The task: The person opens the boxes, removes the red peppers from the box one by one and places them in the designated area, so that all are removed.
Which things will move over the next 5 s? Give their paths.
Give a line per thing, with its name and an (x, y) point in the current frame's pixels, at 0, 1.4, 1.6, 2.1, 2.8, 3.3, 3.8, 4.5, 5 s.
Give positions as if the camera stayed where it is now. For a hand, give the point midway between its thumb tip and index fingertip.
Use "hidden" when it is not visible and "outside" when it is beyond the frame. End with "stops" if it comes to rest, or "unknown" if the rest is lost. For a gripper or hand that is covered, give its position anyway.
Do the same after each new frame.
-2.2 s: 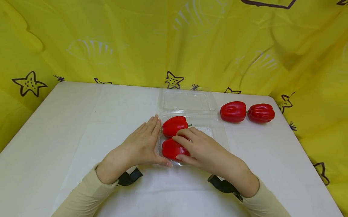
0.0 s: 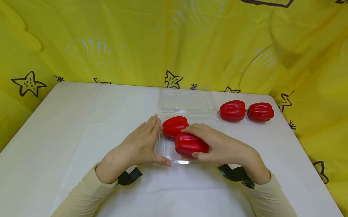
red bell pepper: (191, 146) (216, 128) (221, 125) (234, 120) (243, 122) (242, 126) (240, 130) stops
right hand: (191, 144) (212, 130) (216, 127) (231, 120) (240, 123) (238, 126) (236, 131) stops

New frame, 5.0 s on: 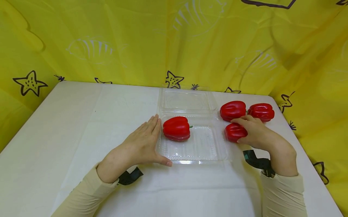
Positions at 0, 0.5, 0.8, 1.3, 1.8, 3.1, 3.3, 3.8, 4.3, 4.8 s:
red bell pepper with green stem: (177, 128) (177, 128) (177, 128) (177, 128) (177, 128) (178, 129) (180, 130) (182, 131) (184, 129) (194, 126)
right hand: (237, 133) (235, 126) (229, 123) (210, 120) (196, 125) (177, 132) (179, 130) (179, 132) (182, 131) (191, 128)

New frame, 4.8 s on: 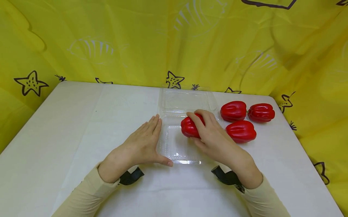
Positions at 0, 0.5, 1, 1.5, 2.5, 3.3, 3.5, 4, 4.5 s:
red bell pepper with green stem: (194, 126) (205, 122) (217, 119) (230, 116) (262, 110) (270, 113) (269, 113) (270, 117) (270, 121)
right hand: (192, 128) (203, 125) (216, 121) (229, 117) (262, 110) (271, 112) (271, 113) (270, 118) (268, 122)

